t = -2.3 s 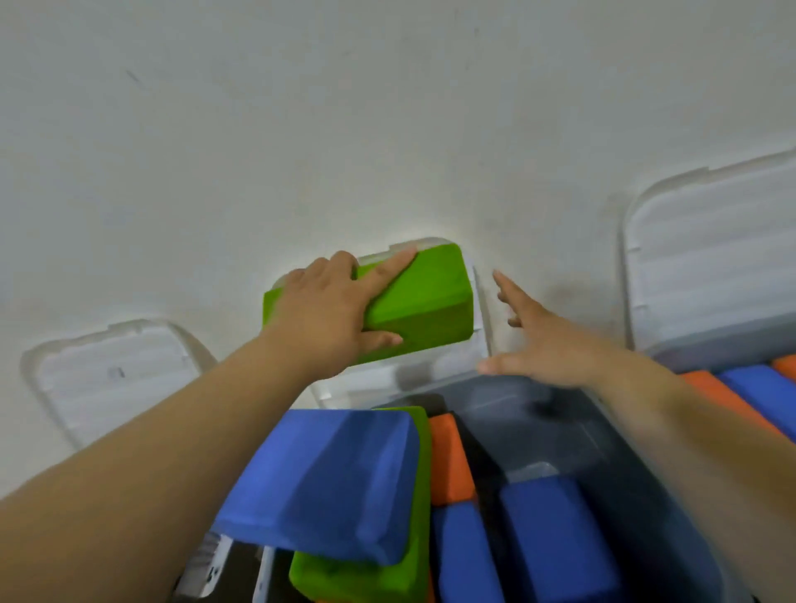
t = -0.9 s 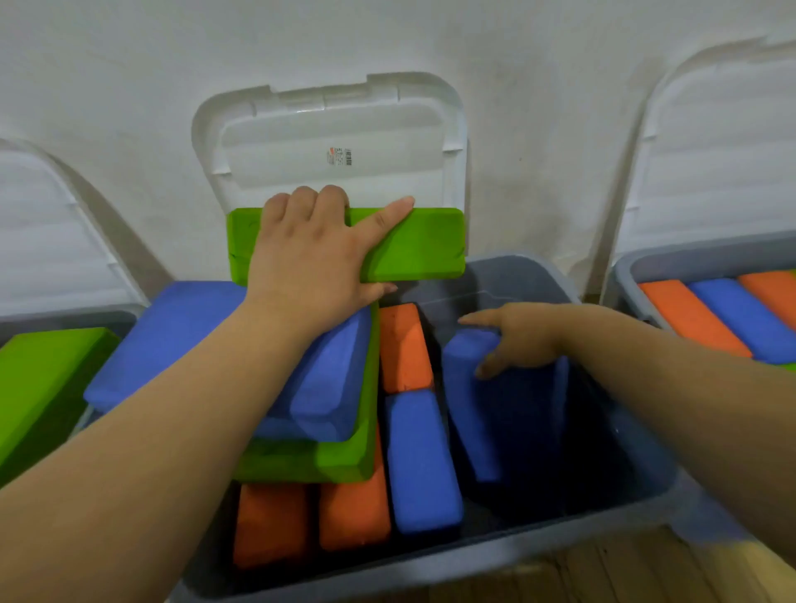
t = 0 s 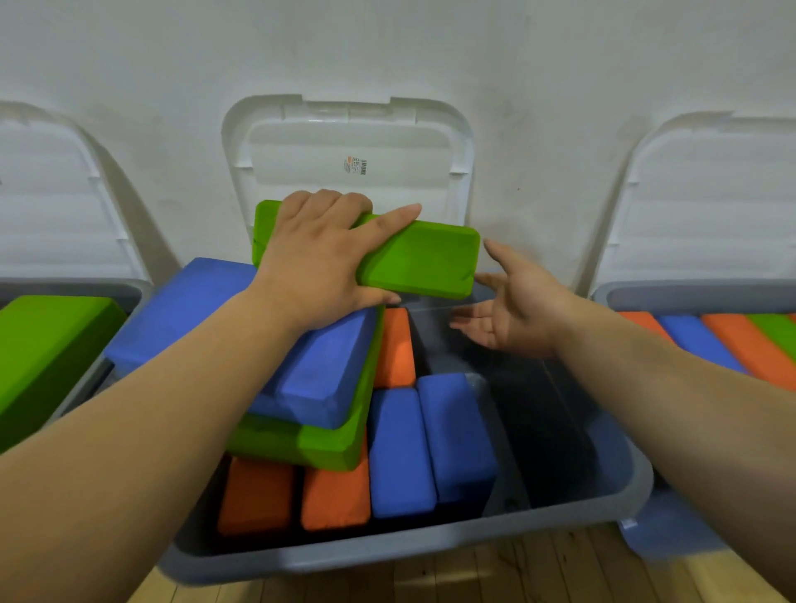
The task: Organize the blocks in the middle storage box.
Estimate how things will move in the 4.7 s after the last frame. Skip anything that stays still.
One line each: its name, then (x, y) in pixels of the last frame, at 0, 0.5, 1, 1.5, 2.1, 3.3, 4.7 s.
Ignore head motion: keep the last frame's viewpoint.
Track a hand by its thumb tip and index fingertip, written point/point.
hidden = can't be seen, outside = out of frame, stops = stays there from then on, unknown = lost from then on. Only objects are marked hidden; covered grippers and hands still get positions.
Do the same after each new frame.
green foam block: (368, 250) (489, 224) (514, 348) (526, 431) (519, 436) stops
blue foam block: (249, 342) (249, 342) (249, 342) (249, 342) (261, 334) (476, 310) (438, 317)
green foam block: (311, 435) (311, 435) (311, 435) (311, 435) (311, 435) (316, 366) (326, 366)
left hand: (398, 295)/(403, 199) (390, 276)/(372, 229) (390, 270)/(380, 244) (380, 253)/(366, 239) (260, 297)/(228, 263) (360, 359)/(324, 313) (361, 355)/(339, 309)
right hand: (476, 242)/(458, 268) (511, 225)/(557, 150) (484, 312)/(474, 245) (478, 408)/(486, 330) (315, 307)/(321, 288) (452, 310)/(468, 220) (418, 323)/(427, 315)

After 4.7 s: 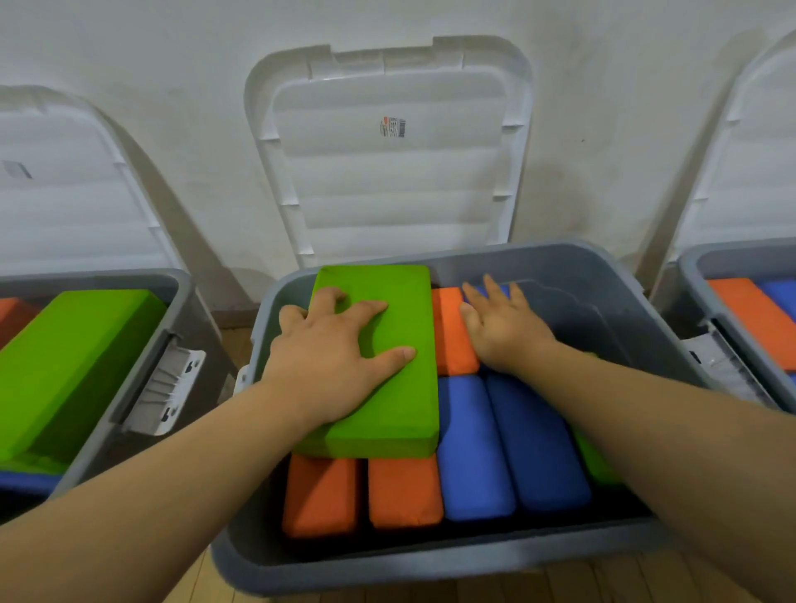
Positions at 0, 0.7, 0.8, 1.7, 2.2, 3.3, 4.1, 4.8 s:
blue foam block: (490, 298) (496, 330) stops
green foam block: (371, 358) (407, 308) (450, 280) (611, 270) (575, 277) (563, 262) (532, 276) (541, 289)
left hand: (413, 348)/(382, 296) (405, 299)/(366, 254) (431, 307)/(396, 249) (491, 400)/(464, 336) (479, 401)/(459, 337) (479, 398)/(457, 336) (466, 361)/(439, 307) (472, 363)/(442, 310)
right hand: (468, 306)/(474, 295) (411, 312)/(429, 240) (455, 274)/(469, 180) (634, 244)/(634, 178) (583, 270)/(583, 164) (552, 214)/(540, 151) (507, 234)/(503, 189) (498, 304)/(511, 271)

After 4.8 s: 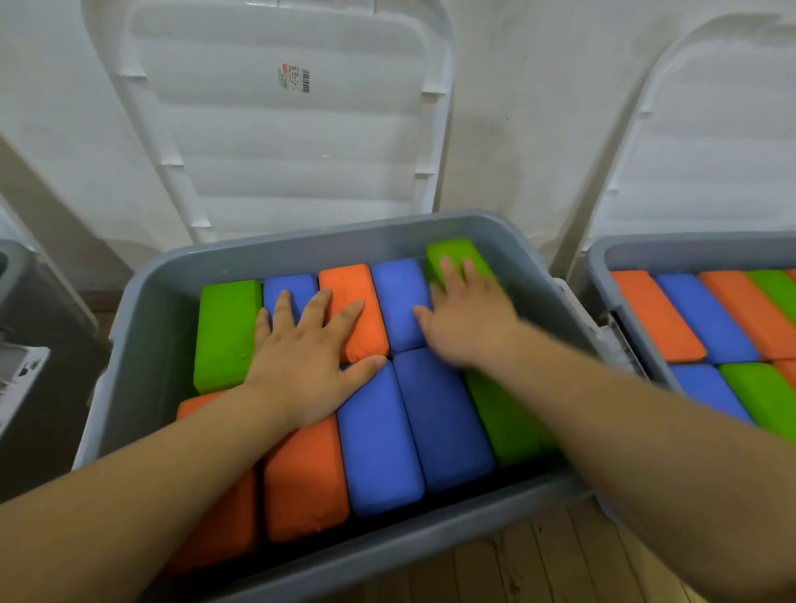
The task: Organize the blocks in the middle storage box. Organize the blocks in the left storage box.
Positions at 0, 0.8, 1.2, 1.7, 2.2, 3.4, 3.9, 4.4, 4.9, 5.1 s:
green foam block: (463, 274) (469, 303) (484, 321) (484, 321) (484, 321) (484, 321) hidden hidden hidden hidden
left hand: (381, 357)/(354, 296) (364, 383)/(358, 310) (111, 375)/(99, 306) unknown
right hand: (412, 290)/(431, 254) (405, 345)/(426, 300) (217, 390)/(232, 316) outside outside outside outside outside outside outside

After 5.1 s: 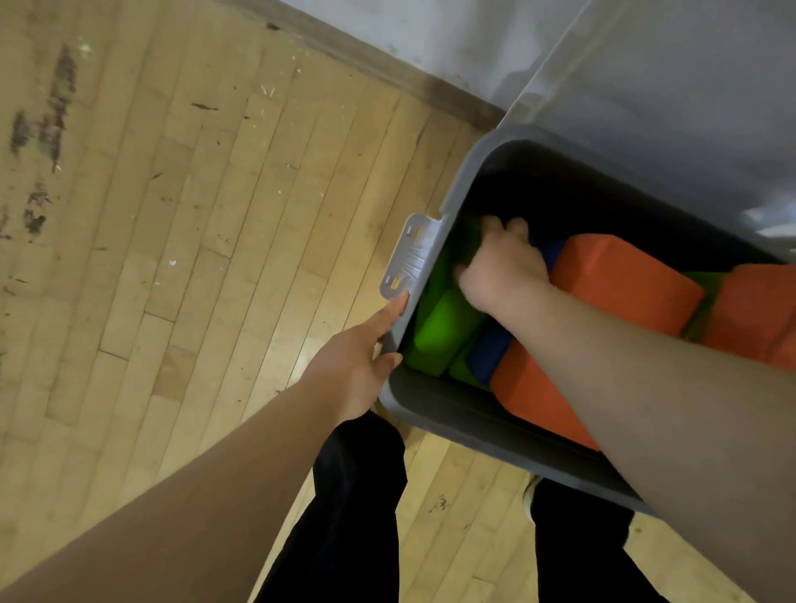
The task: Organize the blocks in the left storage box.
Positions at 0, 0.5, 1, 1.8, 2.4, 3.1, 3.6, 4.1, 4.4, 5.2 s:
orange foam block: (595, 336) (595, 336) (595, 336) (610, 340) (618, 340) (606, 397) (605, 406) (605, 406) (607, 380) (599, 373)
green foam block: (445, 308) (513, 309) (526, 282) (474, 313) (478, 317) (483, 356) (527, 350) (527, 368) (470, 364) (455, 353)
left hand: (393, 349)/(399, 287) (419, 324)/(382, 255) (542, 248)/(495, 134) (491, 316)/(472, 205) (515, 323)/(503, 222) (527, 375)/(520, 268) (563, 421)/(596, 271) (547, 395)/(598, 271) (520, 362)/(530, 274) (503, 382)/(499, 315)
right hand: (459, 264)/(487, 223) (543, 311)/(589, 222) (661, 249)/(698, 204) (542, 341)/(623, 250) (548, 326)/(628, 230) (536, 369)/(629, 282) (543, 387)/(650, 280) (576, 340)/(631, 283) (561, 353)/(622, 294) (569, 360)/(647, 310)

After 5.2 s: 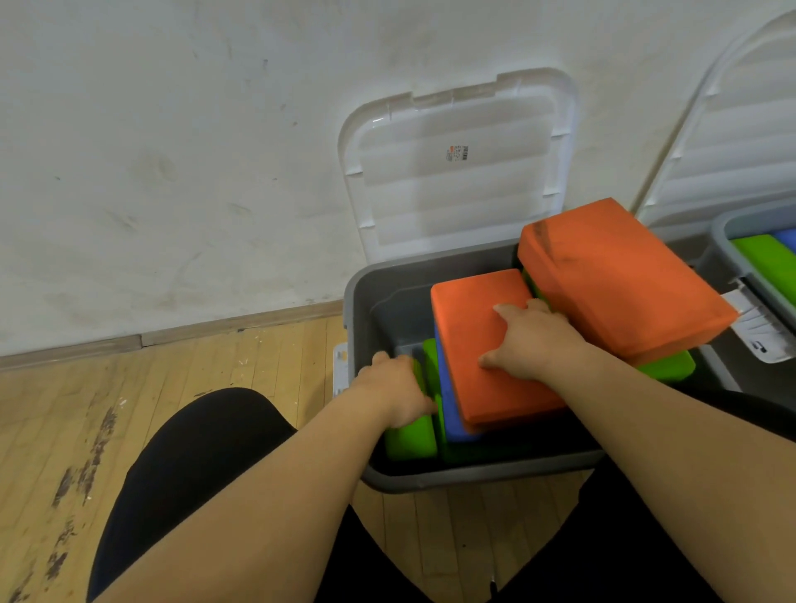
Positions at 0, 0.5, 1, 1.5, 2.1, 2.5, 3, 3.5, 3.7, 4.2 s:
orange foam block: (495, 348) (441, 313) (369, 316) (394, 301) (398, 306) (409, 309) (406, 316) (422, 318) stops
blue foam block: (453, 398) (453, 398) (453, 398) (453, 398) (453, 398) (453, 398) (478, 369) (470, 333) (447, 294) (359, 305)
green foam block: (466, 448) (466, 448) (466, 448) (466, 448) (466, 448) (466, 448) (466, 448) (466, 448) (466, 448) (476, 395)
left hand: (442, 402)/(418, 366) (442, 338)/(404, 278) (360, 291)/(313, 245) (416, 329)/(381, 241) (419, 317)/(384, 283) (426, 319)/(393, 286) (424, 359)/(401, 316) (435, 330)/(402, 292) (438, 320)/(404, 263) (366, 332)/(325, 275)
right hand: (476, 358)/(501, 303) (453, 323)/(474, 272) (466, 391)/(469, 329) (463, 412)/(467, 341) (465, 403)/(471, 336) (469, 406)/(482, 337) (470, 393)/(511, 321) (489, 332)/(514, 273) (485, 299)/(507, 259) (459, 409)/(507, 365)

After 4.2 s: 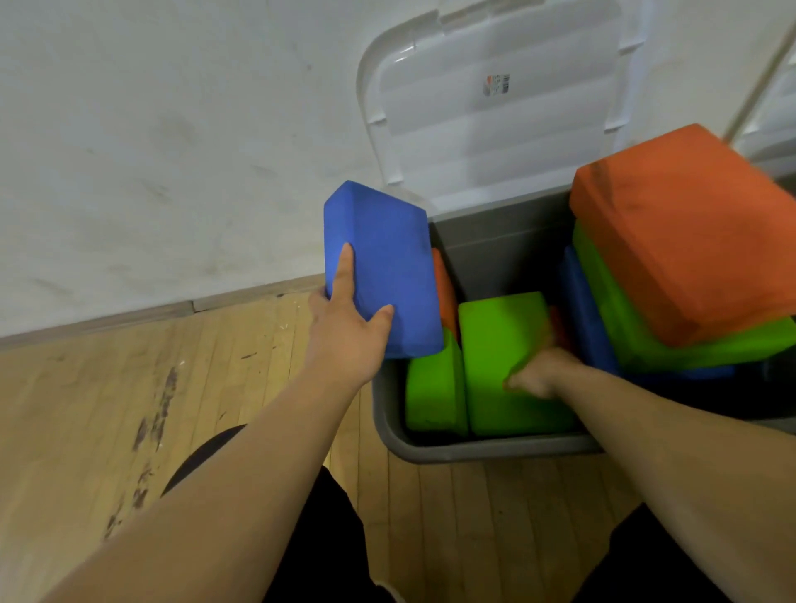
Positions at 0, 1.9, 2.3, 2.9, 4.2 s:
blue foam block: (383, 270) (338, 256) (312, 266) (277, 261) (288, 255)
green foam block: (512, 364) (396, 344) stops
orange foam block: hidden hidden (510, 363) (501, 351) (491, 279)
left hand: (387, 300)/(340, 239) (335, 280)/(277, 238) (341, 282)/(280, 239) stops

